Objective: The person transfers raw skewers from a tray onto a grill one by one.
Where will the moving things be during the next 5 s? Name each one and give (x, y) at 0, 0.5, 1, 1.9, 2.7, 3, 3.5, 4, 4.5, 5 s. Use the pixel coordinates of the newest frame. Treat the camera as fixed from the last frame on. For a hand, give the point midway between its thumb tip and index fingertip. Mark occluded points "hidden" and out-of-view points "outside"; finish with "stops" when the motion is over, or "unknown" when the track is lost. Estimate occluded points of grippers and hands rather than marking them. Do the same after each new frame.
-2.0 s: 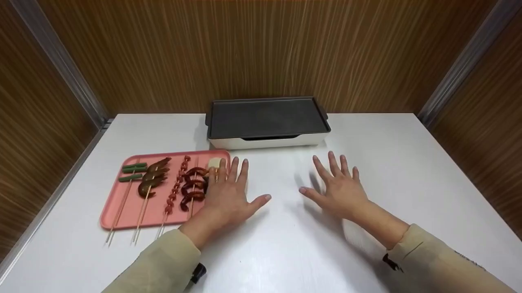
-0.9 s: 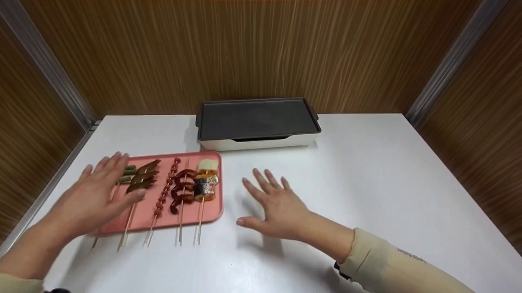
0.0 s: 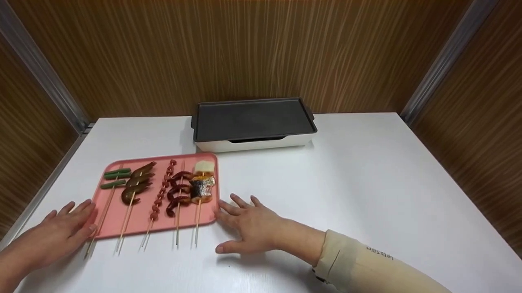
right hand: (220, 226) (220, 226) (220, 226) (219, 225) (214, 223) (213, 222) (212, 221) (212, 220) (211, 220) (212, 208)

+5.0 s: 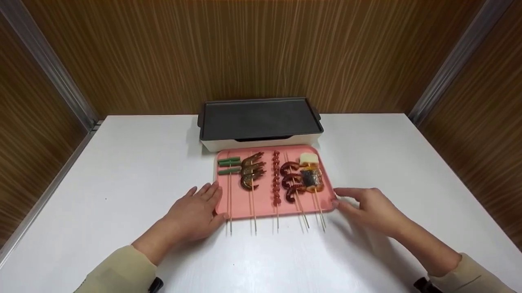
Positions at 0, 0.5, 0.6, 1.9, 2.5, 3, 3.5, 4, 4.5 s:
fish and white cube skewer: (312, 177) (312, 177) (312, 177) (312, 174) (317, 176) (325, 158) (319, 129) (308, 114) (305, 112)
right hand: (338, 195) (332, 201) (330, 201) (326, 206) (332, 206) (342, 192) (335, 163) (321, 142) (316, 137)

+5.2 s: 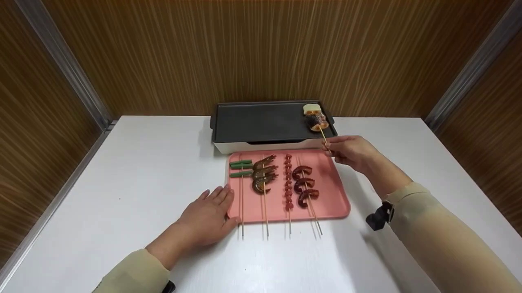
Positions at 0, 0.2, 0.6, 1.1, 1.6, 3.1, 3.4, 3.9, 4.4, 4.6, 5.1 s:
dark red octopus tentacle skewer: (305, 186) (305, 186) (305, 186) (305, 186) (305, 186) (305, 186) (305, 186) (305, 186) (308, 185) (309, 182) (308, 169)
right hand: (328, 143) (327, 143) (330, 145) (340, 164) (342, 197) (319, 216) (320, 217) (320, 217) (323, 216) (326, 214) (328, 203)

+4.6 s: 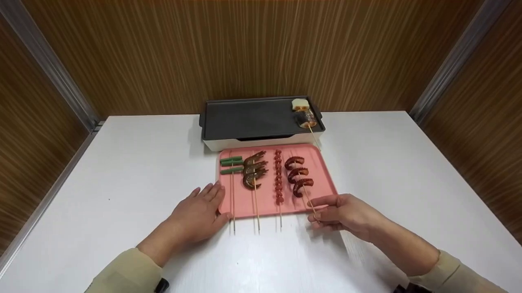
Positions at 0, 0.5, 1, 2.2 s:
dark red octopus tentacle skewer: (299, 176) (297, 164) (291, 125) (280, 110)
right hand: (315, 206) (317, 195) (308, 156) (288, 129)

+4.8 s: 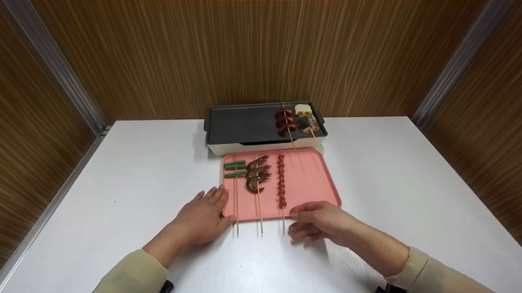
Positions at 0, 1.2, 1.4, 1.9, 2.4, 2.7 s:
thin red meat skewer: (281, 181) (282, 181) (283, 180) (281, 163) (276, 115) (269, 108)
right hand: (295, 213) (288, 217) (288, 217) (292, 206) (286, 155) (278, 142)

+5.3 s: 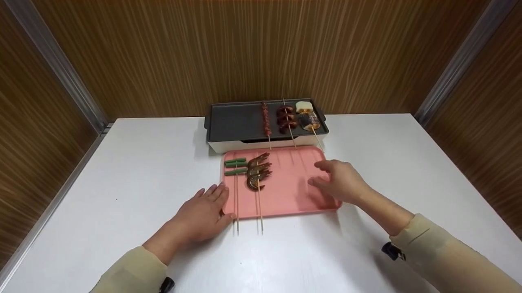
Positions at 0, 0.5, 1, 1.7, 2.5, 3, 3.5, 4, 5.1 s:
green pepper skewer: (236, 170) (236, 170) (236, 170) (236, 170) (236, 171) (236, 170) (234, 162) (228, 140) (218, 105)
right hand: (316, 171) (324, 185) stops

